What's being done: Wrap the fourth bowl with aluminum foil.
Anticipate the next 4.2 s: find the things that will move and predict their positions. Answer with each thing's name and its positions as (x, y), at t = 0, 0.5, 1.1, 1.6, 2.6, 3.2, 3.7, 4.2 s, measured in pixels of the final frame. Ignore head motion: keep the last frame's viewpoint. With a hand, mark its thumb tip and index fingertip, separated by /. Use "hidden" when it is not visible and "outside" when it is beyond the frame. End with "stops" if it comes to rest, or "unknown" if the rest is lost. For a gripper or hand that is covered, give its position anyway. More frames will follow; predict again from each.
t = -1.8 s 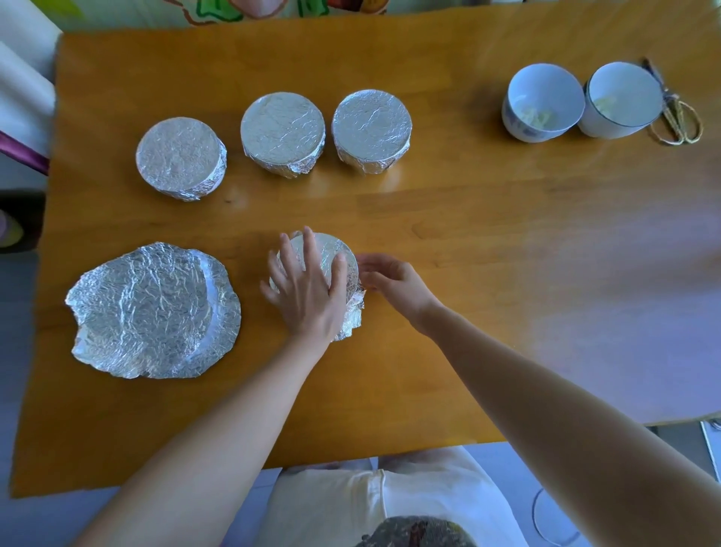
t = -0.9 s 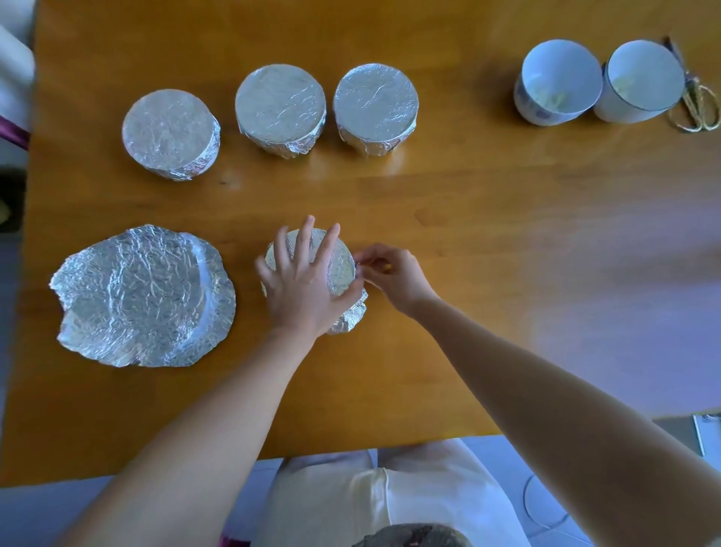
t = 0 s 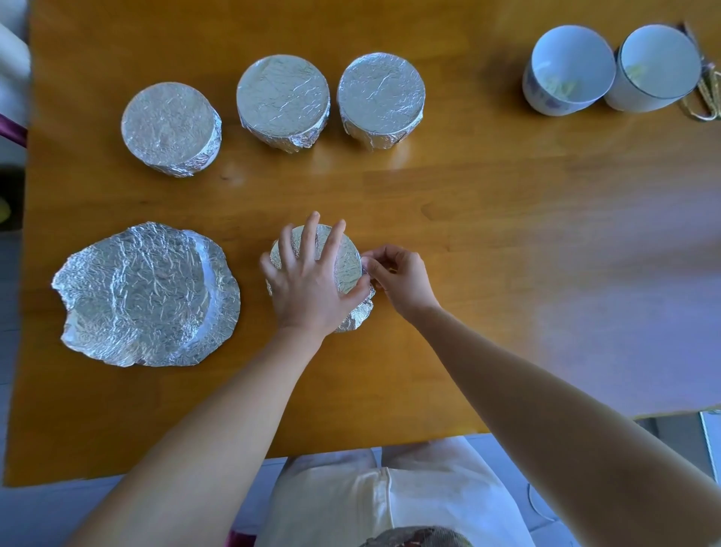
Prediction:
left hand: (364, 272)/(335, 223) (363, 270)/(332, 223) (345, 241)/(317, 214) (358, 291)/(280, 246) (362, 281)/(325, 232) stops
right hand: (365, 261)/(363, 263) (369, 268)/(362, 261) (348, 274)/(346, 251) (350, 270)/(336, 244) (363, 275)/(347, 241) (357, 260)/(347, 257) (352, 256)/(352, 281) (363, 260)/(347, 251)

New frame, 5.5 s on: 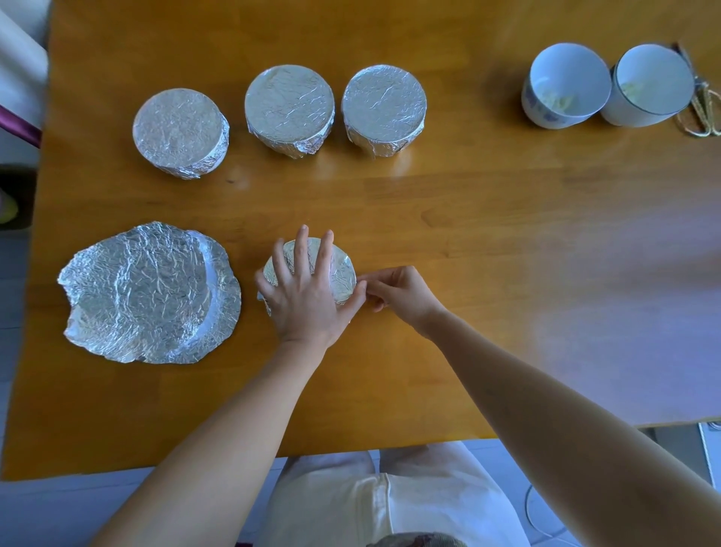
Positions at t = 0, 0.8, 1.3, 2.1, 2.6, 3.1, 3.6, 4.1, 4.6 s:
left hand: (357, 275)/(324, 236) (324, 255)/(297, 226) (372, 287)/(311, 232) (366, 285)/(318, 238) (364, 285)/(317, 238) (365, 284)/(318, 237) (364, 284)/(318, 238) (368, 283)/(317, 237) (375, 284)/(317, 236)
right hand: (365, 285)/(354, 289) (342, 251)/(350, 272) (327, 246)/(334, 264) (355, 267)/(350, 265) (361, 271)/(353, 265) (371, 289)/(353, 271) (365, 279)/(354, 274) (358, 263)/(353, 280) (350, 265)/(361, 292)

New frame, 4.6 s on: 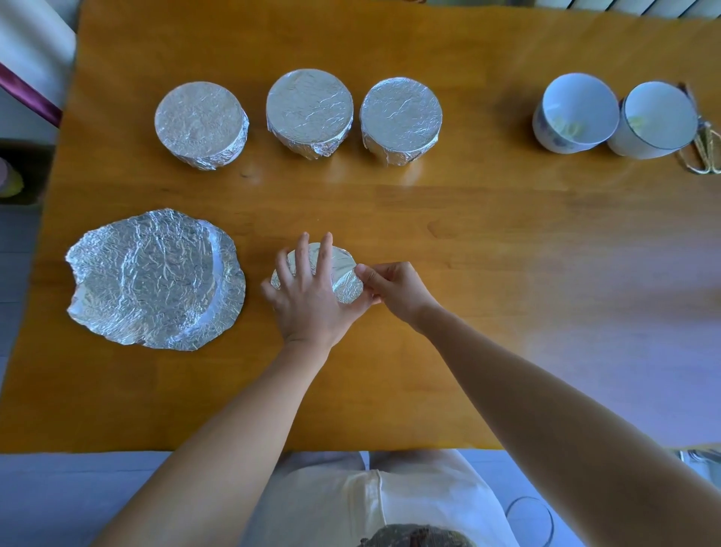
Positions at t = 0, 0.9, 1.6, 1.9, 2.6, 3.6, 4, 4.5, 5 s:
foil-covered bowl: (318, 281) (318, 289) (319, 289) (315, 290) (314, 287) (330, 291) (334, 284) stops
left hand: (379, 288)/(325, 236) (346, 325)/(280, 263) (347, 327)/(272, 263) (306, 306)/(262, 263) (286, 284)/(270, 256) (313, 287)/(270, 249) (381, 313)/(347, 242) (375, 309)/(346, 243) (374, 309)/(353, 246)
right hand: (355, 267)/(365, 294) (349, 266)/(338, 266) (355, 262)/(337, 253) (357, 261)/(356, 251) (357, 259)/(347, 260) (395, 254)/(391, 234) (382, 279)/(365, 259) (377, 274)/(371, 268) (379, 279)/(370, 273)

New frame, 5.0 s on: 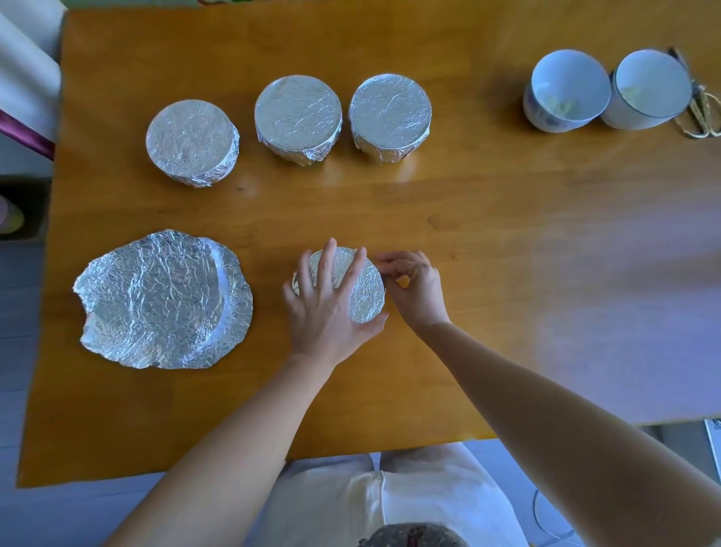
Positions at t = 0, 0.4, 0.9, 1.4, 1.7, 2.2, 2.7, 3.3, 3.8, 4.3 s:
foil-covered bowl: (339, 288) (340, 288) (340, 289) (340, 288) (339, 289) (339, 289) (340, 291) (352, 283) (473, 218) (485, 128)
left hand: (382, 309)/(356, 248) (383, 308)/(355, 249) (383, 308)/(356, 250) (383, 307)/(356, 248) (383, 308)/(356, 248) (385, 309)/(356, 248) (376, 296)/(338, 239) (276, 272)/(304, 282) (415, 205)/(431, 220) (434, 125)/(454, 132)
right hand: (385, 278)/(375, 273) (388, 293)/(376, 275) (387, 284)/(386, 281) (386, 286)/(380, 285) (386, 284)/(376, 287) (375, 273)/(374, 290) (374, 272)/(371, 281) (400, 255)/(383, 269) (530, 199)/(500, 215) (543, 114)/(502, 137)

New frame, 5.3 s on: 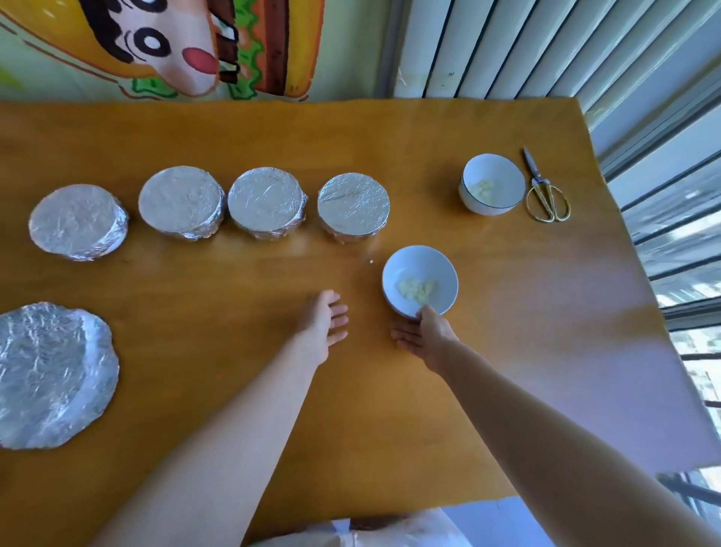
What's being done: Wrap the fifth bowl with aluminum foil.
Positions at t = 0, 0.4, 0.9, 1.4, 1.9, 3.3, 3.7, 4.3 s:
white bowl with food pieces: (420, 282) (292, 350) (185, 358) (174, 360) (174, 360) hidden hidden hidden
crinkled foil sheet with smooth stripe: (45, 376) (45, 376) (43, 364) (30, 360) (82, 302) (228, 339) (226, 348) (222, 347)
left hand: (331, 294)/(343, 298) (243, 354)/(255, 351) (72, 429)/(84, 417) outside/(7, 375) outside (139, 332)/(142, 352) (135, 331)/(127, 368) (126, 330)/(135, 353)
right hand: (418, 318)/(405, 313) (306, 383)/(294, 380) (191, 378)/(187, 393) (134, 375)/(129, 395) (94, 338)/(119, 352) (244, 310)/(258, 324) (255, 303)/(270, 308) (254, 299)/(267, 320)

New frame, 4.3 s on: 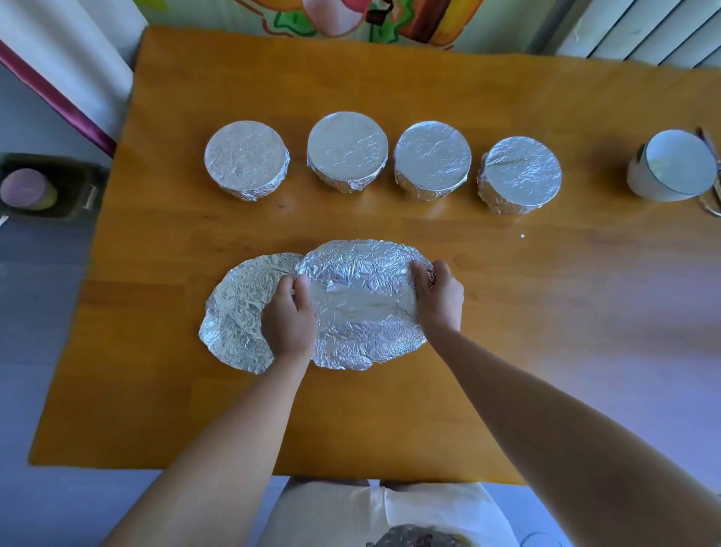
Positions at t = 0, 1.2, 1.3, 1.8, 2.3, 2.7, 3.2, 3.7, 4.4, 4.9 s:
left hand: (297, 275)/(303, 298) (312, 281)/(315, 299) (307, 280)/(308, 299) (303, 281)/(304, 301) (314, 281)/(312, 298) (291, 279)/(293, 296) (361, 297)/(331, 258) (395, 348)/(346, 254) (393, 358)/(350, 256) (389, 335)/(346, 251)
right hand: (418, 261)/(430, 283) (399, 266)/(416, 293) (401, 266)/(415, 292) (405, 263)/(412, 291) (401, 265)/(405, 284) (411, 258)/(413, 276) (415, 258)/(418, 274) (366, 328)/(367, 259) (376, 350)/(370, 250) (373, 314)/(383, 233)

